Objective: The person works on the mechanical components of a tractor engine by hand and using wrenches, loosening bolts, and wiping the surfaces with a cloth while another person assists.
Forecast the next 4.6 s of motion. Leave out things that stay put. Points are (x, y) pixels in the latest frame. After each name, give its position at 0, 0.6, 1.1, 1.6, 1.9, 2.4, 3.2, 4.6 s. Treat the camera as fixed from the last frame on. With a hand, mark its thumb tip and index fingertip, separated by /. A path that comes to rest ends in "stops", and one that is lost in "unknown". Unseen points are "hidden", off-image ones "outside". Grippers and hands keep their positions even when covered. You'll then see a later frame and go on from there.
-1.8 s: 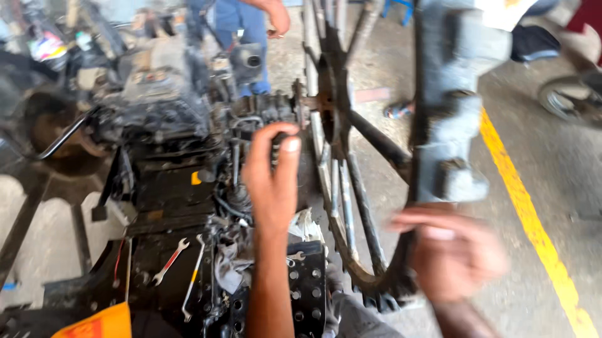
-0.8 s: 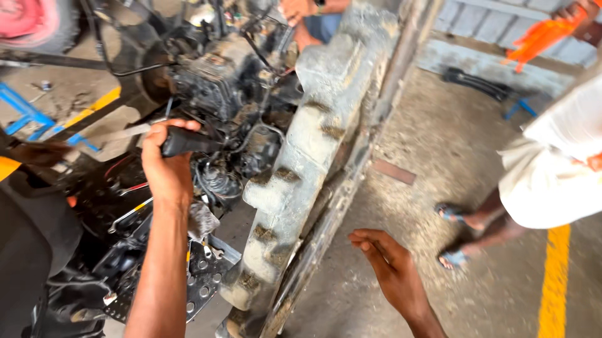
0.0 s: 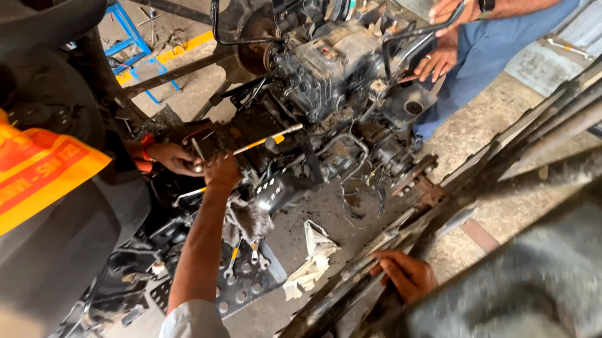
steel T-handle socket wrench: (246, 147) (234, 101) (331, 59) (336, 74) (327, 79) (319, 76) (317, 77) (316, 85)
left hand: (236, 170)/(229, 149) (217, 108)/(210, 100) (341, 61)/(326, 70) (326, 57)/(325, 54) (317, 54)/(317, 50) (312, 47)/(311, 41) (306, 45)/(308, 40) (320, 52)/(301, 49)
right hand: (387, 262)/(377, 256) (396, 175)/(385, 167) (334, 64)/(344, 60) (355, 37)/(349, 40) (336, 52)/(338, 46) (315, 48)/(323, 44) (316, 49)/(322, 48) (330, 54)/(330, 52)

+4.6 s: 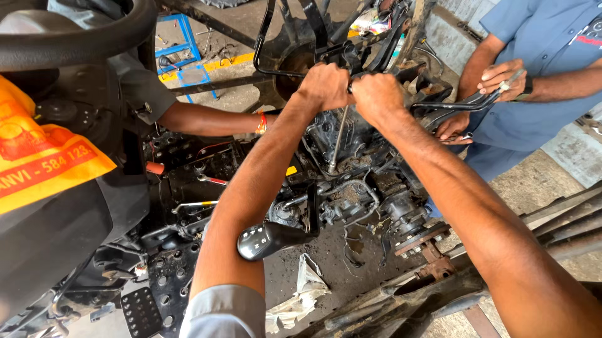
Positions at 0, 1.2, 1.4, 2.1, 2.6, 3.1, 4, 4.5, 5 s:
steel T-handle socket wrench: (342, 127) (346, 127) (345, 127) (346, 128) (344, 128) (340, 128) (348, 124) (290, 76) (207, 220)
left hand: (354, 95)/(336, 87) (351, 90)/(347, 89) (350, 91)/(347, 89) (343, 91)/(342, 88) (348, 92)/(343, 83) (344, 92)/(344, 84) (216, 27)/(223, 32) (285, 109)/(282, 112) (208, 242)/(202, 242)
right hand: (364, 98)/(365, 96) (367, 96)/(367, 94) (368, 96)/(368, 93) (361, 97)/(362, 98) (358, 95)/(362, 96) (360, 96)/(363, 94) (351, 97)/(348, 99) (307, 56)/(300, 56) (227, 230)/(215, 236)

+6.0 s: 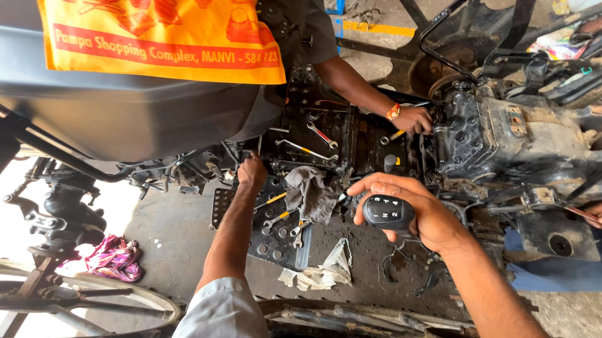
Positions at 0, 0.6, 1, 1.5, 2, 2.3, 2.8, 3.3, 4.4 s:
steel T-handle socket wrench: (259, 150) (265, 171) stops
grey cloth rag: (311, 193) (321, 190) (371, 200) (451, 299) (484, 195) (473, 202) (479, 187) (488, 186) (468, 184)
left hand: (257, 163)/(252, 154) (315, 192)/(304, 185) (324, 174)/(329, 177) (433, 254)/(435, 256) (460, 229)/(467, 202) (461, 209)/(459, 188) (440, 190)/(444, 184) (453, 199)/(446, 189) (435, 211)/(446, 194)
right hand: (379, 182)/(352, 193) (409, 175)/(390, 177) (416, 173)/(399, 177) (420, 277)/(417, 264) (465, 197)/(469, 196) (450, 193)/(465, 185) (460, 189)/(466, 185) (452, 191)/(454, 182) (432, 190)/(438, 186)

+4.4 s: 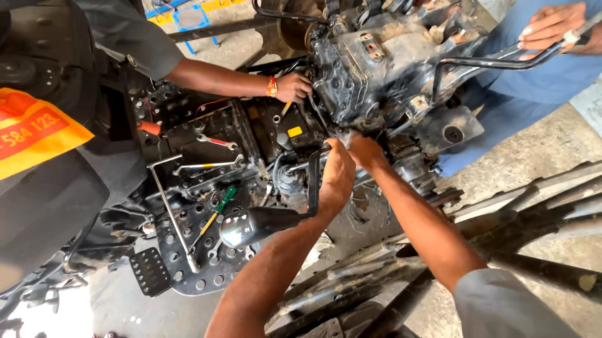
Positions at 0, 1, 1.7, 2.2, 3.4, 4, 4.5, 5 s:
grey cloth rag: (345, 140) (341, 135) (357, 141) hidden hidden (364, 142) (369, 159) (374, 176)
left hand: (339, 174)/(342, 153) (338, 179)/(342, 158) (347, 181)/(348, 161) (361, 172)/(356, 157) (353, 170)/(349, 160) (353, 168)/(347, 164) stops
right hand: (344, 145)/(348, 137) (339, 141)/(347, 133) (339, 151)/(346, 131) (352, 151)/(355, 154) (353, 152)/(352, 143) (365, 146)/(365, 138) (351, 156)/(353, 154) (352, 155)/(362, 142)

